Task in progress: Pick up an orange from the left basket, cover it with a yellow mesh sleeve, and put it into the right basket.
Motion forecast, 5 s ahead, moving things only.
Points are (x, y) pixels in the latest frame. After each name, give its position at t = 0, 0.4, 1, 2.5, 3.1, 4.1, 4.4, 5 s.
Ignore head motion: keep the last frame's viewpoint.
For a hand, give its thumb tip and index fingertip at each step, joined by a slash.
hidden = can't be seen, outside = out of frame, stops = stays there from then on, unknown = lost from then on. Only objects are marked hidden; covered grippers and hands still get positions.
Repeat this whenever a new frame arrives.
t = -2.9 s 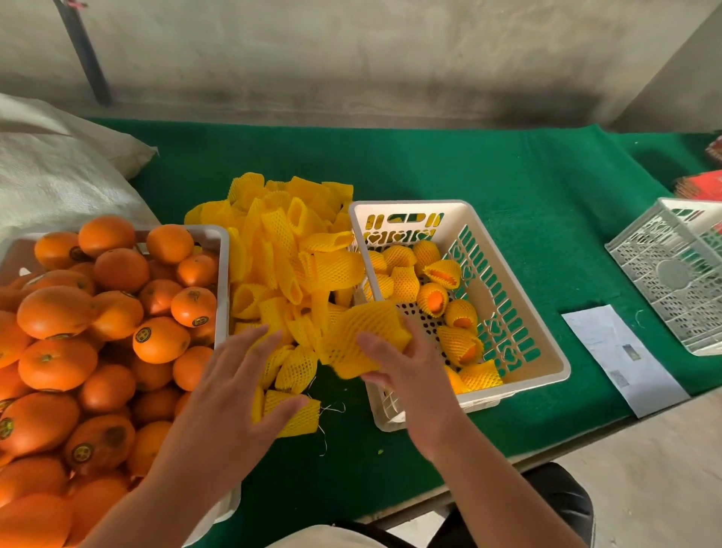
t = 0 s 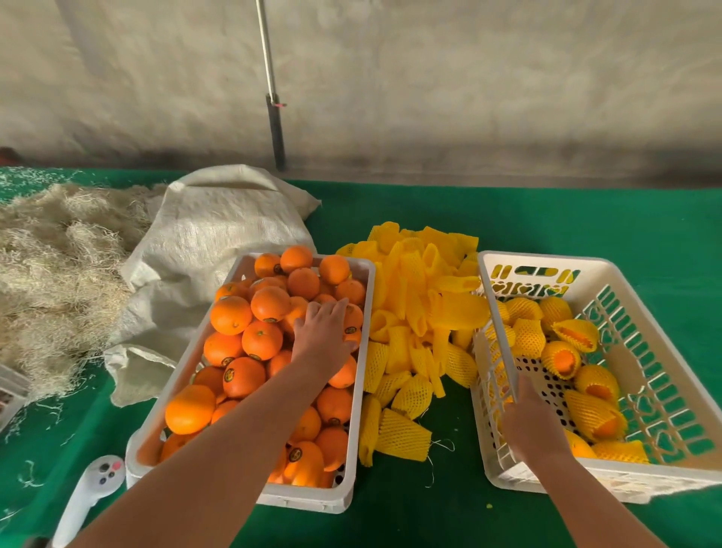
orange with sticker: (347, 319) (346, 317) (392, 346) (393, 346) (469, 451) (435, 371) (429, 371) (429, 374)
yellow mesh sleeve: hidden hidden hidden (463, 355) (483, 392) (460, 378) (450, 359) (443, 368)
left hand: (355, 340)/(343, 296) (353, 330)/(342, 297) (405, 361)/(389, 325) (402, 367)/(395, 328) (473, 470)/(505, 392) (451, 361)/(430, 361) (459, 366)/(422, 346) (459, 376)/(425, 356)
right hand: (514, 404)/(516, 377) (517, 403)/(516, 374) (490, 395)/(513, 369) (471, 375)/(471, 372) (492, 396)/(490, 406) (456, 393)/(462, 355) (449, 387)/(466, 347) (439, 407)/(454, 355)

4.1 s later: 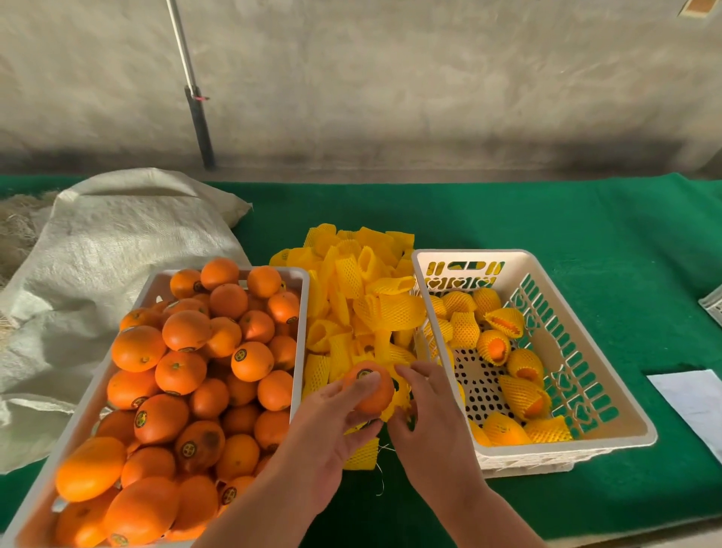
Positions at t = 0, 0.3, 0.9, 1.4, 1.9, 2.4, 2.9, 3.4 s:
orange with sticker: (368, 389) (363, 390) (364, 394) (359, 382) (341, 374) (373, 398) (404, 415) (492, 366)
yellow mesh sleeve: (396, 390) (384, 373) (379, 383) (366, 366) (357, 366) (390, 394) (416, 413) (490, 365)
left hand: (382, 379)/(364, 376) (391, 382)/(356, 360) (392, 392)/(360, 371) (381, 393)/(352, 362) (363, 398)/(334, 353) (371, 437)/(370, 379) (410, 440)/(406, 404) (342, 415)/(323, 379)
right hand: (393, 406)/(396, 365) (386, 401)/(399, 357) (376, 424)/(387, 369) (366, 436)/(375, 370) (354, 469)/(355, 400) (430, 387)/(430, 386) (419, 404)/(405, 389) (485, 349)/(495, 344)

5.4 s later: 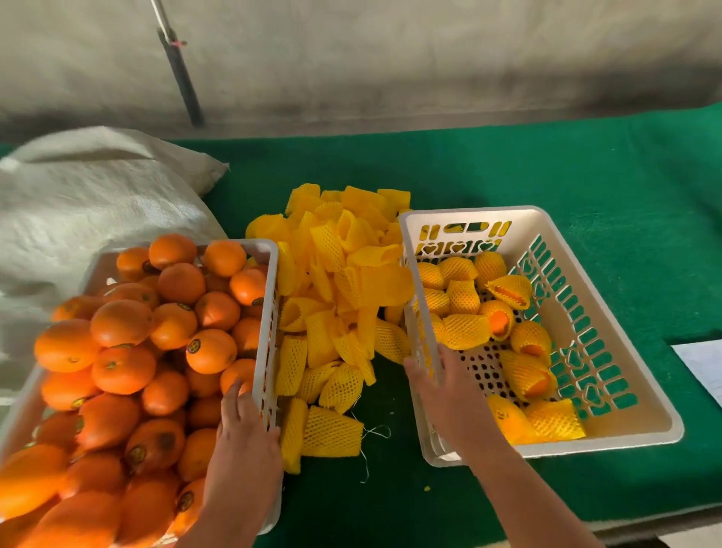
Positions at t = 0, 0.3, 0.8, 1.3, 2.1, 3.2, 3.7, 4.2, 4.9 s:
orange with sticker: (211, 350) (211, 350) (212, 351) (217, 342) (312, 357) (315, 362) (385, 466) (386, 491) (349, 462)
yellow mesh sleeve: (385, 285) (385, 285) (385, 285) (385, 285) (385, 285) (381, 329) (410, 379) (402, 408) (382, 403)
left hand: (272, 428)/(260, 387) (285, 418)/(245, 384) (186, 378)/(209, 331) (222, 370)/(206, 325) (326, 379)/(308, 331) (330, 386)/(317, 334) (405, 521)/(394, 399) (413, 547)/(395, 415) (372, 506)/(354, 401)
right hand: (406, 359)/(424, 343) (429, 387)/(434, 352) (440, 397)/(438, 358) (438, 391)/(437, 352) (377, 312)/(383, 295) (405, 327)/(409, 329) (431, 374)/(433, 378) (422, 395)/(425, 394) (434, 414)/(415, 400)

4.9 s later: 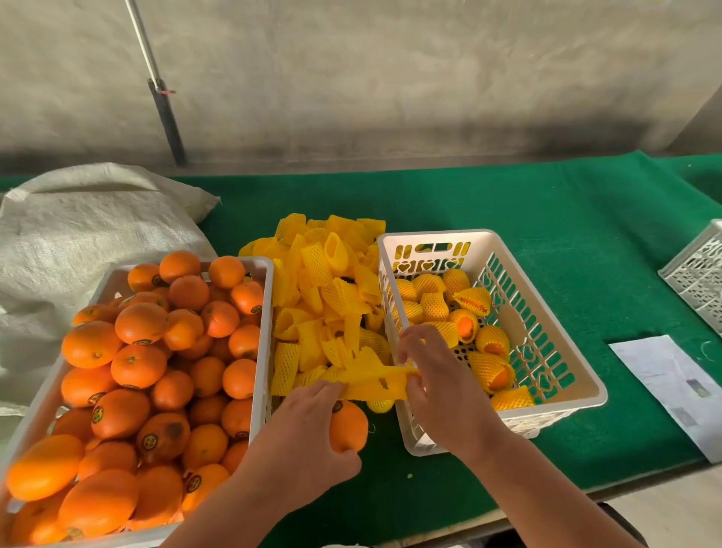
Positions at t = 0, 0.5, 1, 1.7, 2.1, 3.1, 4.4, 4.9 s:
orange with sticker: (344, 427) (323, 405) (327, 378) (327, 393) (321, 394) (331, 378) (464, 363) (468, 365)
yellow mesh sleeve: (370, 379) (356, 385) (342, 387) (337, 364) (343, 370) (341, 374) (463, 362) (465, 364)
left hand: (366, 451)/(348, 375) (332, 401)/(319, 374) (328, 367)/(314, 355) (345, 391)/(306, 354) (340, 391)/(318, 375) (343, 400)/(324, 370) (282, 434)/(261, 379) (286, 435)/(252, 367)
right hand: (411, 379)/(396, 364) (388, 427)/(355, 411) (345, 419)/(337, 381) (333, 419)/(330, 373) (328, 426)/(323, 379) (336, 367)/(340, 359) (456, 361)/(475, 353) (457, 370)/(481, 349)

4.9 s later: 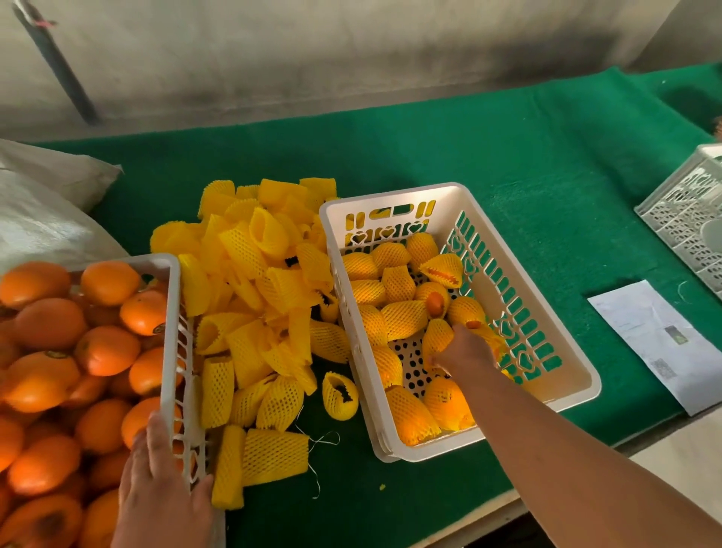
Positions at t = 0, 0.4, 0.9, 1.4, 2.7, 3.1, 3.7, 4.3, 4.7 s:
orange with sticker: (50, 324) (50, 324) (50, 324) (48, 347) (271, 379) (277, 386) (281, 385) (257, 373) (301, 409)
yellow mesh sleeve: (340, 395) (340, 395) (340, 395) (340, 395) (340, 395) (331, 382) (331, 396) (334, 384) (333, 401)
left hand: (217, 490)/(157, 414) (217, 473)/(147, 414) (213, 461)/(139, 418) (38, 400)/outside (250, 436)/(216, 387) (253, 428)/(222, 386) (255, 425)/(224, 381) (166, 446)/(196, 384) (250, 526)/(257, 435)
right hand: (428, 359)/(454, 329) (441, 343)/(447, 326) (356, 409)/(363, 381) (362, 403)/(367, 373) (347, 397)/(377, 355) (295, 414)/(297, 404) (295, 423)/(317, 402) (344, 408)/(337, 390) (343, 422)/(325, 415)

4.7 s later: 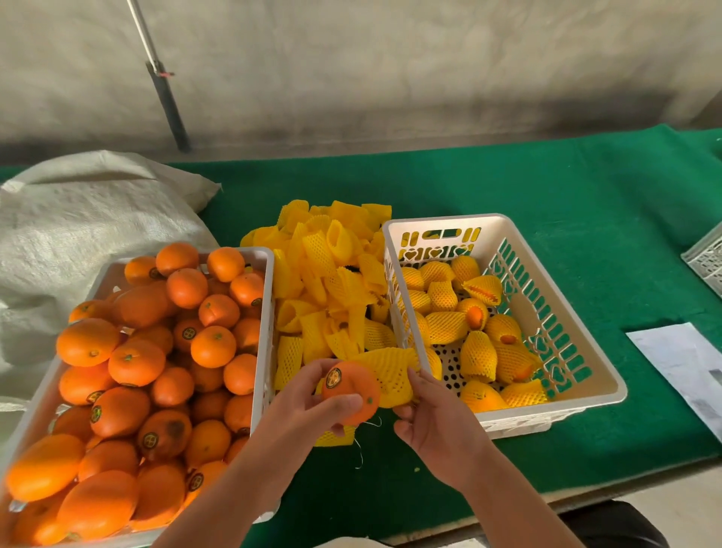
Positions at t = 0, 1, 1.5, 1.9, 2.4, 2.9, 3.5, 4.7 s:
orange with sticker: (350, 392) (343, 402) (296, 366) (303, 361) (326, 380) (310, 380) (316, 376) (421, 328)
yellow mesh sleeve: (386, 375) (360, 369) (344, 381) (341, 396) (350, 369) (326, 363) (327, 375) (421, 326)
left hand: (354, 398)/(349, 360) (344, 407)/(346, 382) (285, 355)/(299, 351) (287, 349)/(303, 349) (347, 387)/(318, 350) (333, 383)/(295, 352) (316, 402)/(288, 344) (343, 414)/(343, 388)
right hand: (403, 372)/(388, 369) (354, 389)/(369, 346) (368, 422)/(348, 405) (349, 414)/(336, 389) (339, 392)/(352, 349) (323, 418)/(317, 370) (353, 357)/(351, 345) (413, 319)/(427, 318)

